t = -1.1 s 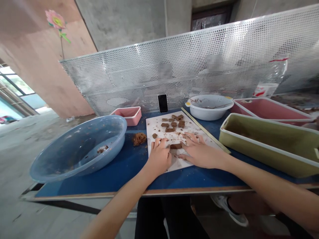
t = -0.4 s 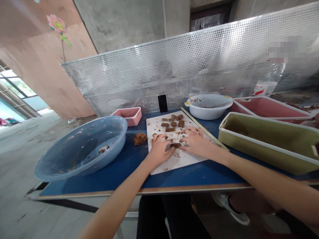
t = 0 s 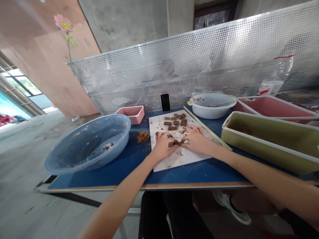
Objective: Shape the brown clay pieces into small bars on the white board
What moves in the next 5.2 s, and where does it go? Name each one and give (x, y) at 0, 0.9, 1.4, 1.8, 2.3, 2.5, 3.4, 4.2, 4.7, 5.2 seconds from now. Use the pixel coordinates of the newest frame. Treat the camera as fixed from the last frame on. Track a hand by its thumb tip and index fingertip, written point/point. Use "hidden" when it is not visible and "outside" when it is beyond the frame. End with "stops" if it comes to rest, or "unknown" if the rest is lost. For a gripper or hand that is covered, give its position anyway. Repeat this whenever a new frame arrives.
left hand: (178, 146)/(176, 145) (166, 140)/(171, 140) (165, 141)/(170, 141) (165, 141)/(170, 142) (165, 141)/(169, 142) (165, 141)/(169, 142) (165, 141)/(170, 142) (175, 146)/(176, 145) (162, 141)/(167, 133) (163, 141)/(166, 134)
right hand: (180, 145)/(182, 145) (182, 142)/(184, 142) (190, 139)/(183, 134) (189, 140)/(182, 134) (187, 142)/(181, 136) (187, 143)/(181, 137) (188, 134)/(191, 140) (182, 145)/(184, 144) (213, 121)/(212, 122) unknown

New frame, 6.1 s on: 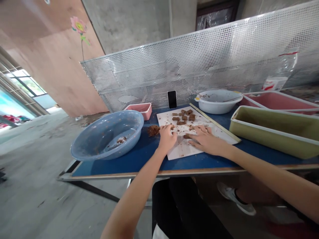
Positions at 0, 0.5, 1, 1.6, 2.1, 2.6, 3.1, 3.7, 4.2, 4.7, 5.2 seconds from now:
right hand: (188, 142)/(184, 137) (189, 141)/(185, 138) (191, 140)/(188, 138) (192, 140)/(190, 138) (192, 139)/(191, 139) (193, 140)/(190, 140) (193, 141)/(188, 140) (192, 141)/(187, 137) stops

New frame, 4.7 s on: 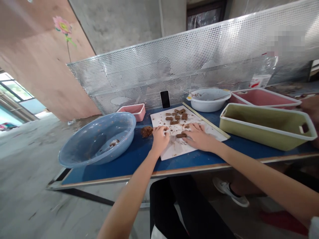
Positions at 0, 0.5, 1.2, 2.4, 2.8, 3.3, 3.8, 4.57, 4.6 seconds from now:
left hand: (165, 133)/(168, 130) (165, 134)/(169, 130) (165, 133)/(169, 129) (164, 134)/(168, 130) (164, 133)/(168, 131) (164, 133)/(167, 130) (173, 124)/(177, 123) (182, 137)/(179, 137) (182, 137)/(179, 137)
right hand: (182, 139)/(181, 136) (181, 139)/(181, 136) (183, 138)/(181, 135) (186, 137)/(188, 140) (184, 143)/(185, 140) (179, 143)/(174, 139) (184, 130)/(182, 130) (182, 135)/(184, 136) (182, 135)/(184, 136)

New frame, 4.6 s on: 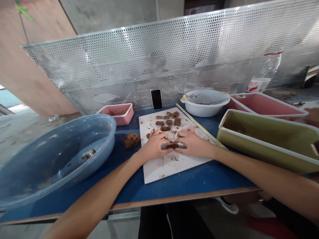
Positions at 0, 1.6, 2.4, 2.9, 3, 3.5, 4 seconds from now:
left hand: (173, 149)/(170, 149) (173, 151)/(168, 150) (160, 137)/(166, 132) (161, 137)/(167, 132) stops

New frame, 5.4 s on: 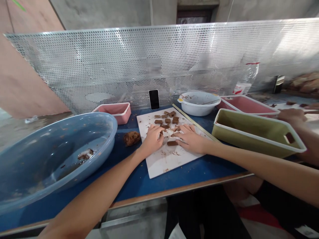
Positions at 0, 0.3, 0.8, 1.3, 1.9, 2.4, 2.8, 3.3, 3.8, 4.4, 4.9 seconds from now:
left hand: (161, 135)/(167, 133) (161, 135)/(166, 134) (161, 135)/(166, 133) (161, 134)/(165, 126) (161, 134)/(165, 126) (160, 134)/(165, 129) stops
right hand: (176, 140)/(172, 138) (175, 132)/(175, 138) (177, 132)/(180, 134) (171, 140)/(169, 137) (181, 137)/(175, 139) (186, 144)/(176, 146) (185, 144)/(170, 144) stops

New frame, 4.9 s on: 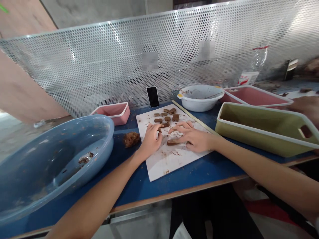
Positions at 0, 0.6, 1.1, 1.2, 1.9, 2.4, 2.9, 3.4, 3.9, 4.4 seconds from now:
right hand: (186, 143)/(168, 145) (178, 149)/(169, 146) (178, 147)/(169, 144) (179, 147)/(169, 145) (173, 148)/(168, 142) (174, 149)/(171, 145) (177, 143)/(178, 144) (181, 141)/(177, 142) (183, 145)/(182, 148) (184, 147)/(183, 150)

